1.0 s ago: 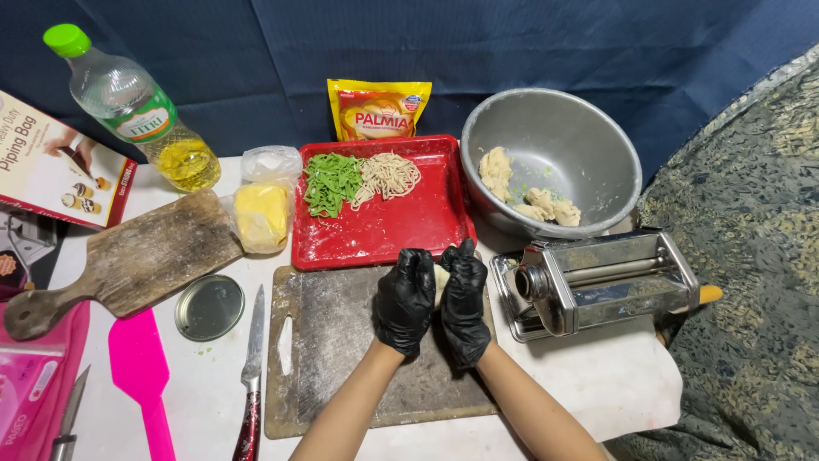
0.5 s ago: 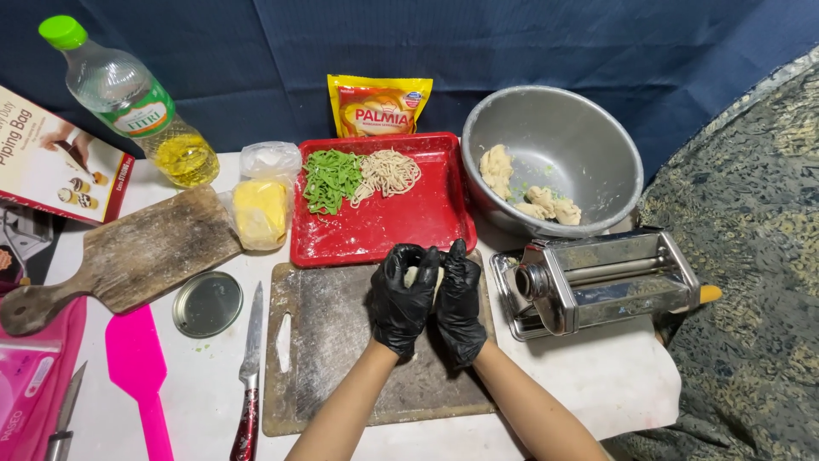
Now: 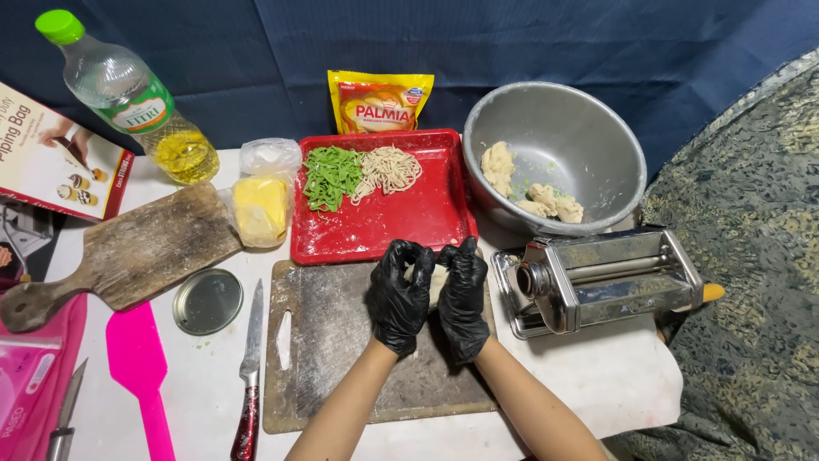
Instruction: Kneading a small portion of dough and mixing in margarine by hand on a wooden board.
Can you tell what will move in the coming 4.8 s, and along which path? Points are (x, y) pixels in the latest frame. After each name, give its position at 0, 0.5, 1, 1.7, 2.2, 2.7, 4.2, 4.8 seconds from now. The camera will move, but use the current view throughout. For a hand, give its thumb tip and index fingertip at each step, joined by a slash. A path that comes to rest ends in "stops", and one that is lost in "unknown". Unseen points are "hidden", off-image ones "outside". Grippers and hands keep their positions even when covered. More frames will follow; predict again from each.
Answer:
left hand: (428, 249)/(420, 255) (434, 251)/(434, 264) (430, 250)/(421, 261) (425, 252)/(427, 273) (409, 246)/(409, 284) (414, 245)/(411, 256) stops
right hand: (454, 244)/(438, 267) (473, 237)/(458, 247) (443, 240)/(442, 241) (454, 238)/(440, 249) (437, 246)/(429, 271) (449, 237)/(441, 259) (470, 229)/(451, 257) (444, 247)/(432, 276)

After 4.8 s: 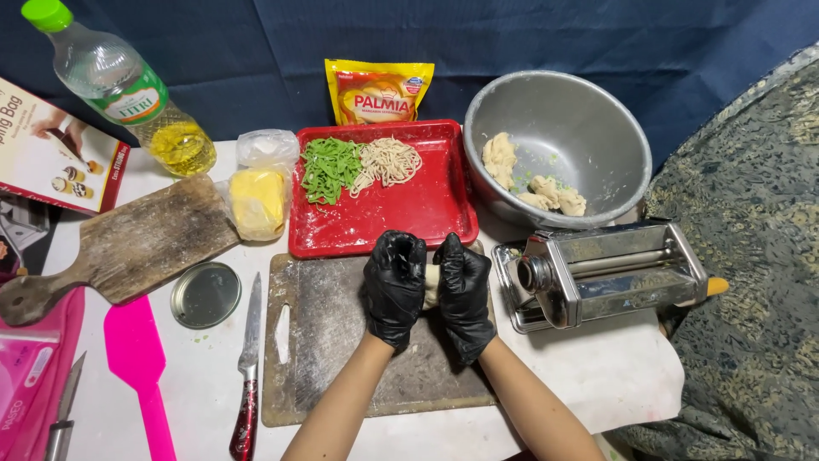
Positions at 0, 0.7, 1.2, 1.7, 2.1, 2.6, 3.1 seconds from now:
small portion of pale dough: (431, 280) (438, 262) (421, 268) (427, 299) (418, 307) (431, 318) (447, 327)
left hand: (419, 242)/(412, 255) (450, 262)/(434, 241) (423, 262)/(408, 243) (433, 272)/(420, 270) (428, 280)/(423, 269) (442, 292)/(432, 286) (434, 291)/(434, 307)
right hand: (446, 241)/(434, 270) (444, 227)/(437, 239) (410, 270)/(423, 254) (409, 318)/(419, 292) (429, 325)/(428, 304) (426, 309)/(430, 301) (439, 320)/(441, 303)

